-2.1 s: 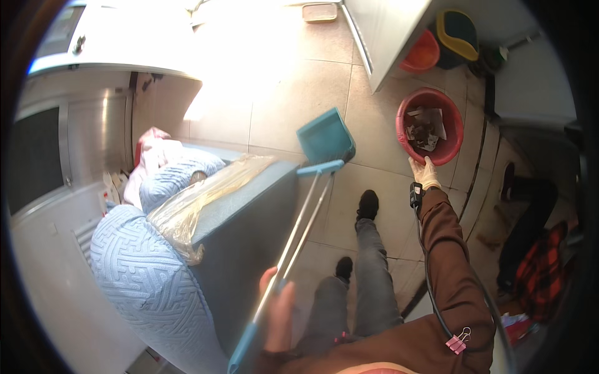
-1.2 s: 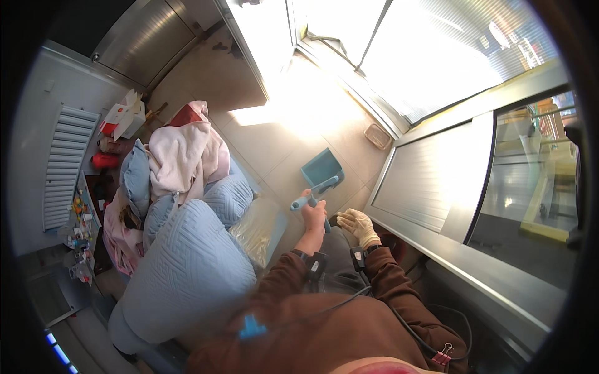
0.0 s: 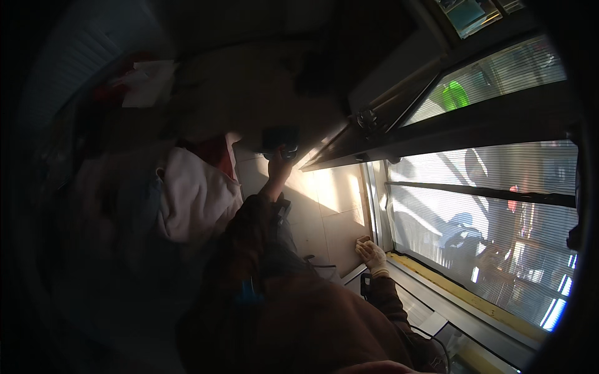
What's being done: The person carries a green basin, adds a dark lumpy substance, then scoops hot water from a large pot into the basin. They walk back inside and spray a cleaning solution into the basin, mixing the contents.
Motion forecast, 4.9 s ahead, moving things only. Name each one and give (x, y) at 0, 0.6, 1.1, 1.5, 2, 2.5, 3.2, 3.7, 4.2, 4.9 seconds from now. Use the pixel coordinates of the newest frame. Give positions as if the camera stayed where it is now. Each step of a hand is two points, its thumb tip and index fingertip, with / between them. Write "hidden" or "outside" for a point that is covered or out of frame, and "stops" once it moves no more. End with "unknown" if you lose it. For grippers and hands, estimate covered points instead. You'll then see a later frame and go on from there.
teal broom and dustpan set: (280, 148) (306, 108) (316, 100) (306, 102) (299, 96) (308, 114) hidden hidden hidden hidden
striped mesh curtain panel: (468, 164) (468, 164) (468, 164) (468, 164) (468, 164) (468, 164) (468, 164) (468, 164) (515, 132) (466, 111)
striped mesh curtain panel: (473, 243) (473, 243) (473, 243) (473, 243) (473, 243) (473, 243) (473, 243) (498, 242) (509, 250) (486, 207)
left hand: (293, 152)/(283, 143) (325, 119)/(327, 110) (321, 112)/(319, 105) (329, 105)/(322, 98) (312, 121)/(306, 106) (337, 159)/(342, 137) (299, 157)/(291, 151) (415, 158)/(415, 153) (508, 186)/(517, 179) (465, 99)/(467, 83)
right hand: (371, 244)/(364, 242) (364, 240)/(358, 240) (367, 235)/(362, 235) (362, 242)/(361, 243) (375, 211)/(369, 212) (379, 183)/(377, 182) (458, 204)/(453, 202) (483, 195)/(481, 194) (501, 206)/(498, 212) (469, 222)/(464, 220)

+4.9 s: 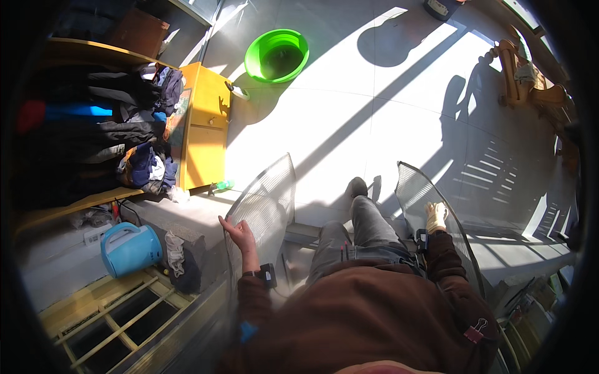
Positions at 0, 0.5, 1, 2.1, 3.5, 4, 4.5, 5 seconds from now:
striped mesh curtain panel: (431, 210) hidden hidden (420, 238) stops
left hand: (243, 221)/(217, 216) (240, 181)/(236, 185) (235, 102)/(235, 103) (252, 49)/(254, 52) (231, 65)/(232, 67) (220, 71)/(221, 73) (242, 63)/(242, 64) (246, 65)/(246, 70)
right hand: (443, 199)/(436, 198) (383, 94)/(382, 99) (375, 75)/(372, 77) (366, 72)/(361, 73) (316, 48)/(312, 52) (301, 43)/(298, 49) (335, 46)/(331, 51) (335, 64)/(336, 68)

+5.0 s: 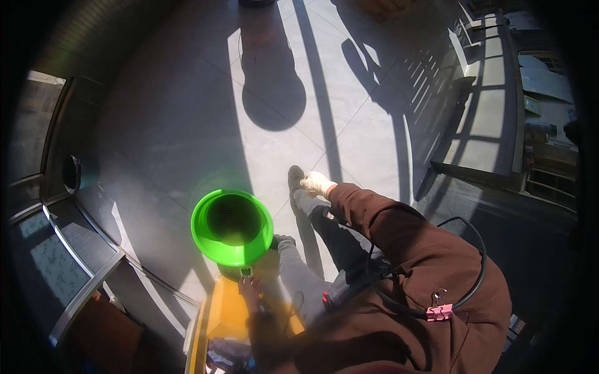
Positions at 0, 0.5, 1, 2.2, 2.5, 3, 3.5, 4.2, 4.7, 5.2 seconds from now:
green plastic basin: (232, 227) (232, 227) (238, 227) (238, 103) (196, 65) (144, 25) (117, 6) outside outside outside
left hand: (244, 276)/(244, 275) (229, 270)/(229, 275) (221, 270)/(224, 267) (172, 163)/(181, 158) (138, 134)/(146, 132) (96, 102)/(103, 102) (87, 81)/(95, 82) (85, 40)/(90, 45) (95, 33)/(101, 40) (107, 21)/(102, 33)
right hand: (301, 189)/(302, 188) (249, 198)/(254, 186) (258, 176)/(256, 182) (330, 23)/(314, 48) outside/(278, 11) outside outside unknown

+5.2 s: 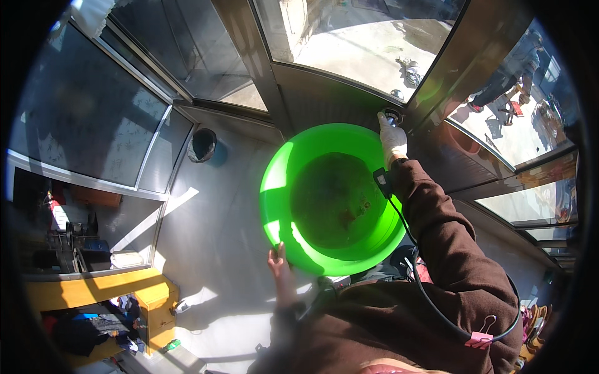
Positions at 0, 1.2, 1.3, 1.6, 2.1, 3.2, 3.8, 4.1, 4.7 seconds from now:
green plastic basin: (334, 199) (290, 317) (293, 316) (317, 294) (339, 211) (348, 69) (361, 61) (357, 64) (342, 42)
brown metal door with glass pane and round knob: (342, 79) (254, 161) (248, 162) (217, 156) (217, 156) (217, 156) hidden hidden hidden
left hand: (287, 250)/(278, 245) (254, 360)/(263, 354) (255, 360)/(265, 353) (277, 341)/(289, 338) (286, 263)/(289, 261) (302, 71)/(301, 78) (320, 57)/(318, 60) (318, 56)/(315, 61) (304, 38)/(303, 43)
right hand: (381, 116)/(387, 132) (303, 247)/(308, 250) (306, 247)/(311, 253) (337, 228)/(339, 240) (375, 141)/(372, 156) (405, 56)/(398, 63) (411, 67)/(407, 74) (407, 70)/(402, 78) (392, 40)/(390, 51)

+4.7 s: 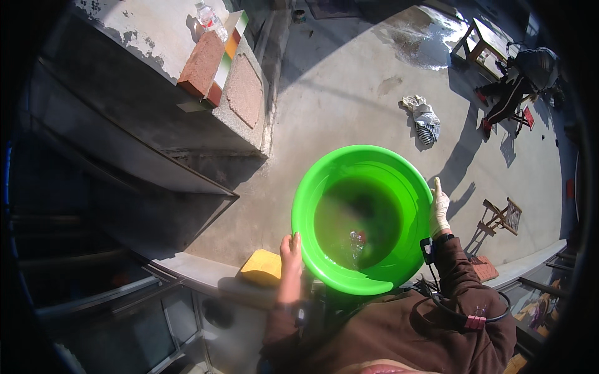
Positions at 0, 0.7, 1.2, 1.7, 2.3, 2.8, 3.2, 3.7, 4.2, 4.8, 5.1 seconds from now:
green plastic basin: (362, 220) (349, 89) (359, 18) outside outside outside outside outside outside outside outside
left hand: (297, 233)/(298, 242) (286, 82)/(286, 90) (320, 5)/(318, 10) outside outside outside outside outside outside outside outside
right hand: (437, 179)/(429, 191) (421, 81)/(412, 91) (421, 28)/(412, 34) outside/(411, 0) outside outside outside outside outside outside outside

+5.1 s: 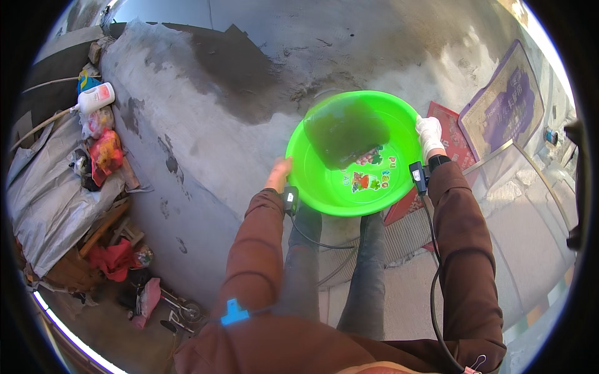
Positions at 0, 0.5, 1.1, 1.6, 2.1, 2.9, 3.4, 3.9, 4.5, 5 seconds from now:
green plastic basin: (356, 153) (285, 107) (382, 201) (312, 145) (264, 118) (416, 176) (340, 99) (424, 184) (487, 167) (376, 0)
left hand: (291, 157)/(291, 163) (209, 136)/(210, 138) (316, 208)/(318, 211) (254, 160)/(254, 166) (205, 166)/(208, 165) (354, 169)/(350, 174) (249, 120)/(250, 118) (309, 192)/(309, 183) (434, 142)/(430, 139) (272, 24)/(272, 28)
right hand: (415, 114)/(422, 124) (384, 68)/(379, 82) (459, 168)/(454, 173) (366, 101)/(377, 104) (361, 76)/(368, 72) (475, 145)/(478, 150) (426, 77)/(425, 80) (509, 185)/(497, 185) (531, 166)/(529, 170) outside

